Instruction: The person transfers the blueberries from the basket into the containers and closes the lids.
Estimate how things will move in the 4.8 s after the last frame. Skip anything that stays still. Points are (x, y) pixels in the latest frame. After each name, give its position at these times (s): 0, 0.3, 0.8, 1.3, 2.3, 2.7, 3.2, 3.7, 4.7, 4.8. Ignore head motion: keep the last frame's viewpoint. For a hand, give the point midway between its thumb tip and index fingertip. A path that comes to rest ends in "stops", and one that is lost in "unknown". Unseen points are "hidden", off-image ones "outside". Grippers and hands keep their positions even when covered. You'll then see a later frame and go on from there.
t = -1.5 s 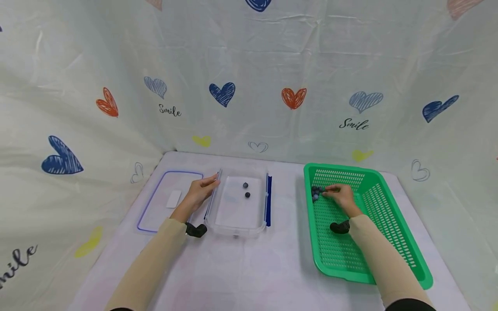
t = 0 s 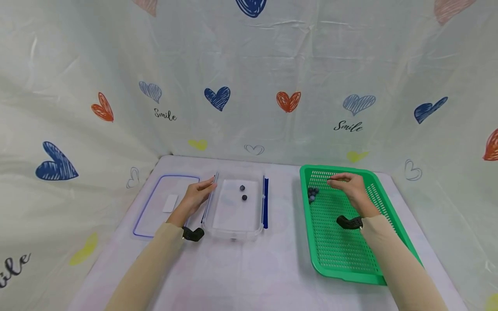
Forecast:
dark blueberry: (328, 181) (325, 180) (316, 177) (298, 173) (268, 175) (259, 179) (250, 185) (246, 189) (212, 232) (212, 232)
right hand: (329, 180) (325, 179) (317, 176) (298, 174) (267, 176) (258, 180) (249, 186) (244, 190) (248, 188) (251, 185)

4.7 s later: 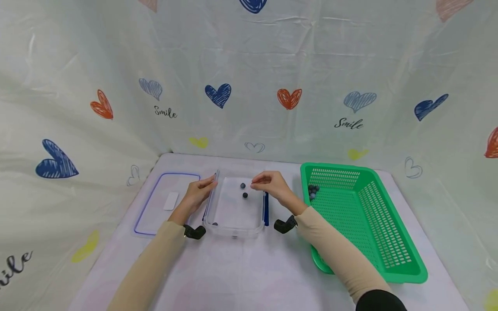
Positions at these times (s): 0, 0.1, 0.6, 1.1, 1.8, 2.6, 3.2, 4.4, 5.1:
right hand: (249, 186) (252, 183) (268, 178) (289, 173) (310, 177) (311, 189) (311, 195) (310, 198) (310, 200)

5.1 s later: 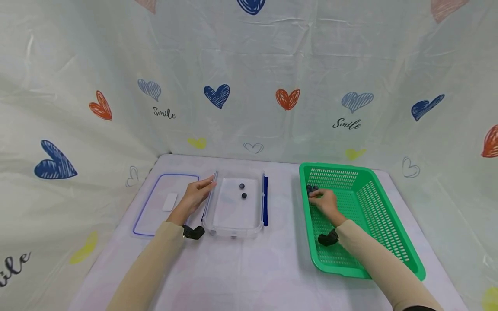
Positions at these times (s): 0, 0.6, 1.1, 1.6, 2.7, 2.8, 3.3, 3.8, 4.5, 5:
dark blueberry: (310, 198) (311, 195) (318, 185) (321, 177) (286, 167) (282, 168) (270, 173) (262, 175) (258, 180) (258, 180)
right hand: (309, 200) (312, 195) (319, 184) (321, 176) (282, 169) (278, 170) (266, 175) (257, 179) (251, 185) (262, 175)

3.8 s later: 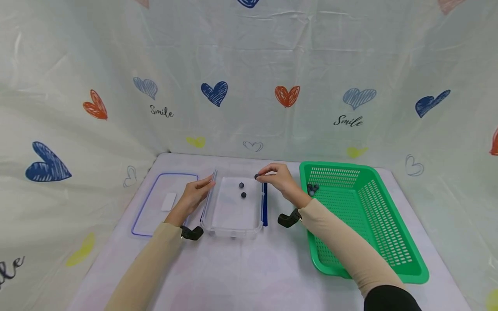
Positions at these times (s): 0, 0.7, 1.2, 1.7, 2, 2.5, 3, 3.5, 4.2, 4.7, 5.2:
right hand: (255, 178) (250, 184) (261, 174) (283, 163) (297, 163) (308, 170) (312, 182) (314, 190) (311, 194) stops

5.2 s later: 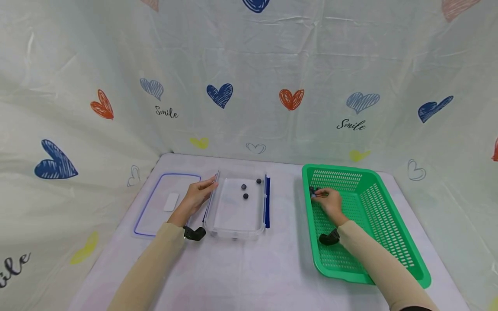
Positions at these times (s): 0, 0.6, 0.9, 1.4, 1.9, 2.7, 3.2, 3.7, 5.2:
pale blueberry: (314, 196) (315, 193) (317, 190) (319, 186) (318, 181) (298, 180) (282, 181) (266, 183) (219, 209)
right hand: (313, 198) (316, 193) (318, 190) (319, 184) (319, 179) (299, 181) (282, 183) (267, 185) (267, 185)

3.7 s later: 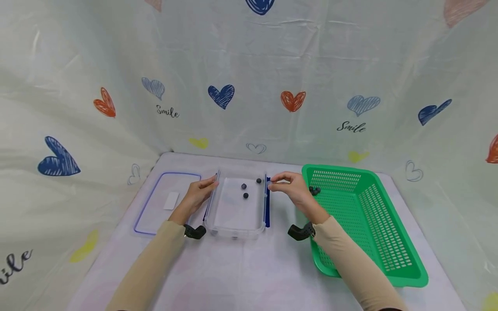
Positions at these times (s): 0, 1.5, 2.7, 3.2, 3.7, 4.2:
pale blueberry: (269, 184) (223, 209) stops
right hand: (268, 185) (268, 185) (311, 176) (317, 178) (320, 181) (319, 186)

